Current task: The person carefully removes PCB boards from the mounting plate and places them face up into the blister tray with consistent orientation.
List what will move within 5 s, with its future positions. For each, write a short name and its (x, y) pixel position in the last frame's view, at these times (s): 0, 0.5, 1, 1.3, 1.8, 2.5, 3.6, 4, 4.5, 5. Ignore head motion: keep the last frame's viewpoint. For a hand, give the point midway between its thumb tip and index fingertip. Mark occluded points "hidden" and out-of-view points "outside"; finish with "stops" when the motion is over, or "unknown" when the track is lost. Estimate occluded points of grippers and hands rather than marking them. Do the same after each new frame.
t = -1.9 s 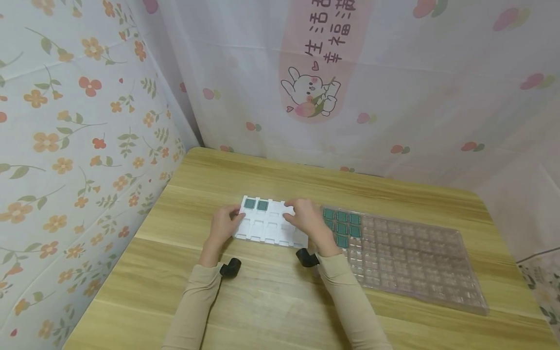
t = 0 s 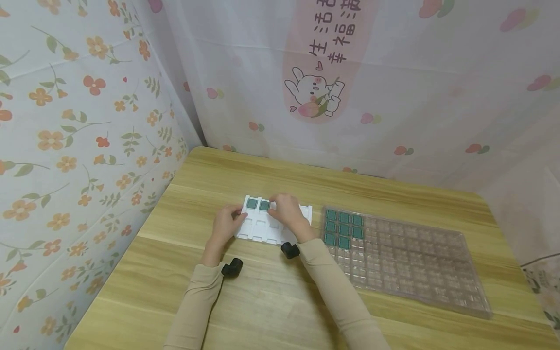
small green square PCB: (264, 205) (265, 205) (264, 205) (265, 205) (264, 204) (266, 205) (272, 206) (273, 207) (278, 208) (282, 208)
right hand: (272, 206) (270, 206) (268, 207) (269, 207) (268, 207) (269, 206) (277, 207) (278, 208) (282, 210) (287, 211)

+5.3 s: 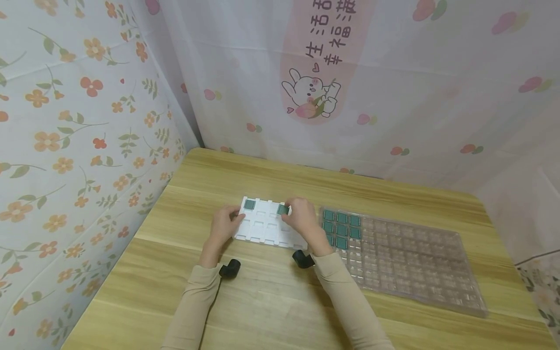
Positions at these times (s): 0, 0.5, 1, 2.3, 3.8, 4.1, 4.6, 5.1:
small green square PCB: (283, 209) (289, 212) (296, 214) (311, 230) (345, 245) (349, 249) stops
right hand: (287, 212) (294, 214) (300, 216) (315, 232) (351, 247) (355, 252) stops

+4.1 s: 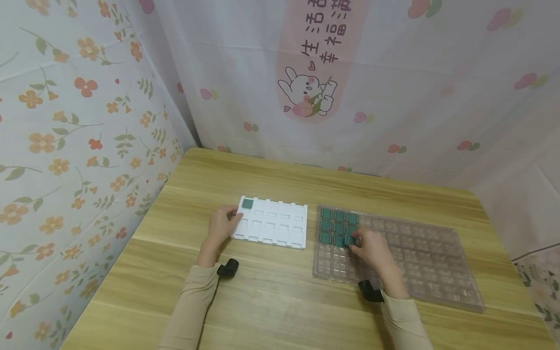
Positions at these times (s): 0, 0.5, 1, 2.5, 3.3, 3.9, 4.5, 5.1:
right hand: (356, 242) (358, 244) (359, 244) (348, 237) (333, 230) (321, 228) (311, 227) (299, 224)

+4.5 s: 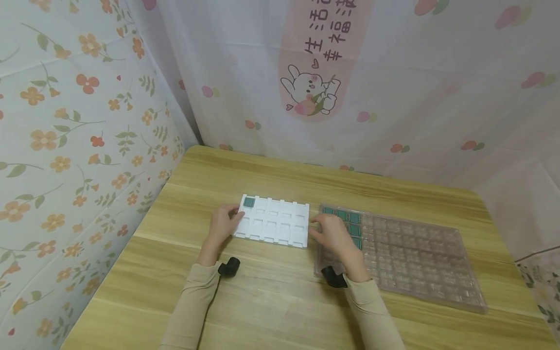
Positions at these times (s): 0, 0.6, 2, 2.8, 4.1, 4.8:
right hand: (313, 226) (301, 223) (283, 220) (273, 216) (260, 206) (254, 201)

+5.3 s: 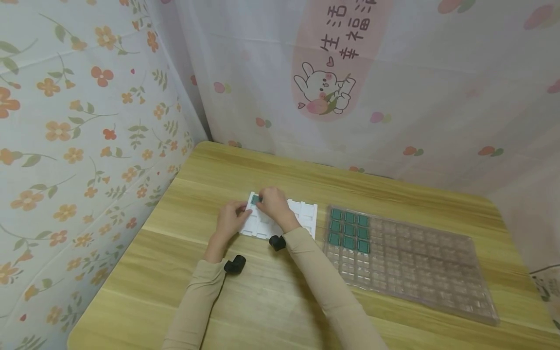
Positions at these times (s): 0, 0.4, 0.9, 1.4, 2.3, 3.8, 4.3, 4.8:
small green square PCB: (256, 199) (256, 200) (256, 199) (260, 200) (265, 203) (281, 209) (287, 213) (297, 217)
right hand: (261, 201) (261, 202) (261, 203) (264, 203) (269, 204) (284, 212) (291, 215) (301, 220)

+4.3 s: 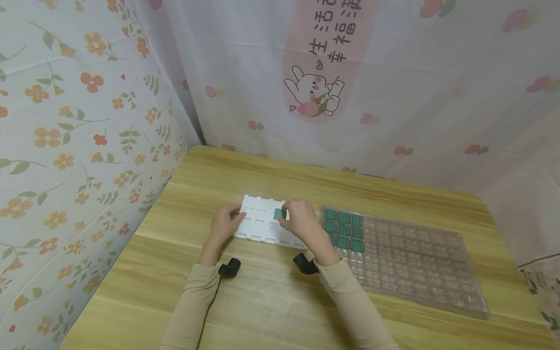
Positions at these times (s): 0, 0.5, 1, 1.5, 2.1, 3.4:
small green square PCB: (280, 214) (290, 218) (298, 222) (309, 227) (324, 235) hidden
right hand: (284, 216) (294, 221) (302, 225) (312, 230) (329, 238) unknown

